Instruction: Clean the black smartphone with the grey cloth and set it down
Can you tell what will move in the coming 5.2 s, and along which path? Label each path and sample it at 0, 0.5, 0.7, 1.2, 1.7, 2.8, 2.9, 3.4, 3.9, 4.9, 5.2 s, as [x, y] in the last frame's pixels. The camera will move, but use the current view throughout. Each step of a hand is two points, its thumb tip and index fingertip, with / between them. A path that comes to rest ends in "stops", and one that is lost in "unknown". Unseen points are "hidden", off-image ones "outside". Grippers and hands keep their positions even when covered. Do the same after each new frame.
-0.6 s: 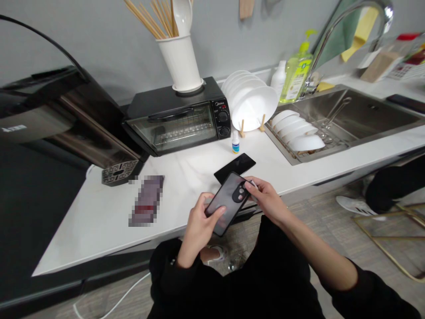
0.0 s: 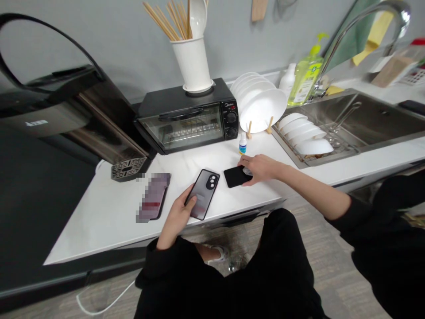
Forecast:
black smartphone: [238, 175] [257, 168] [249, 175] [221, 185] [236, 180] [227, 182] [235, 191] [218, 194] [226, 188] [231, 191] [226, 191]
grey cleaning cloth: [247, 171] [258, 184] [263, 190] [257, 201] [230, 180] [253, 172] [232, 172] [245, 163] [245, 166] [247, 171] [253, 171]
translucent black-edged phone case: [202, 194] [225, 188] [220, 185] [220, 185] [220, 185] [220, 185] [220, 185] [220, 185] hidden hidden hidden
left hand: [198, 195]/[195, 184] [218, 188]/[218, 177] [245, 203]/[237, 176] [211, 191]/[215, 192] [223, 190]/[228, 185] [223, 182]/[228, 175] [225, 187]/[229, 180] [217, 185]/[220, 182] [220, 183]/[220, 175] [234, 194]/[226, 182] [227, 190]/[223, 195]
right hand: [243, 184]/[239, 168] [263, 155]/[246, 166] [252, 160]/[235, 175] [245, 188]/[241, 188] [223, 229]/[224, 185] [252, 179]/[255, 159] [233, 188]/[230, 163] [244, 162]/[235, 159] [241, 172]/[231, 167] [237, 170]/[238, 178] [248, 165]/[243, 174]

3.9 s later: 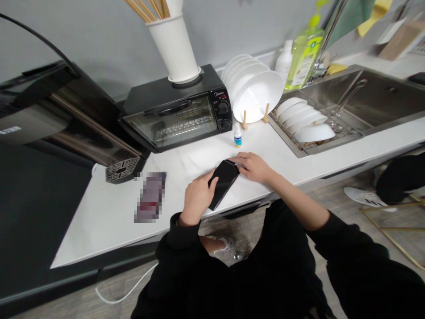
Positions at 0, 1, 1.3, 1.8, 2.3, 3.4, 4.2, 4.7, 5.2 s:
black smartphone: [222, 183] [225, 187] [218, 188] [223, 183] [226, 179] [217, 184] [226, 184] [232, 178] [218, 184]
grey cleaning cloth: [241, 159] [243, 165] [249, 164] [245, 176] [271, 161] [239, 167] [242, 164] [227, 185] [244, 172]
left hand: [216, 178]/[216, 170] [231, 189]/[222, 177] [223, 186]/[219, 191] [225, 197]/[222, 184] [220, 187]/[218, 177] [231, 199]/[208, 171] [231, 198]/[207, 170] [229, 197]/[208, 170] [220, 199]/[212, 179]
right hand: [238, 166]/[227, 161] [231, 164]/[234, 173] [242, 158]/[238, 168] [240, 162]/[244, 177] [259, 163]/[258, 159] [230, 194]/[231, 169] [235, 188]/[234, 166] [230, 200]/[225, 177] [259, 172]/[248, 165]

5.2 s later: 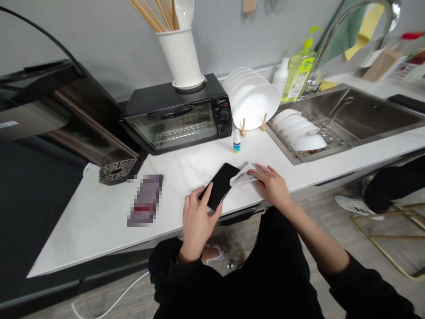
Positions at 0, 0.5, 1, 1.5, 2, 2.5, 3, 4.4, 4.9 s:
black smartphone: [220, 186] [203, 163] [199, 169] stops
grey cleaning cloth: [243, 175] [244, 178] [226, 191] [217, 174] [220, 200] [219, 198] [214, 196] stops
left hand: [219, 201]/[212, 182] [237, 184]/[225, 164] [212, 197]/[220, 188] [205, 173]/[209, 170] [207, 213]/[211, 213] [205, 204]/[202, 188] [202, 195]/[204, 178] [141, 207]/[142, 196] [140, 206]/[140, 195]
right hand: [258, 176]/[248, 170] [254, 181]/[247, 176] [232, 183]/[229, 183] [231, 163]/[227, 161] [239, 202]/[232, 199] [233, 190]/[228, 179] [247, 160]/[250, 148] [242, 144]/[243, 152] [245, 143]/[257, 154]

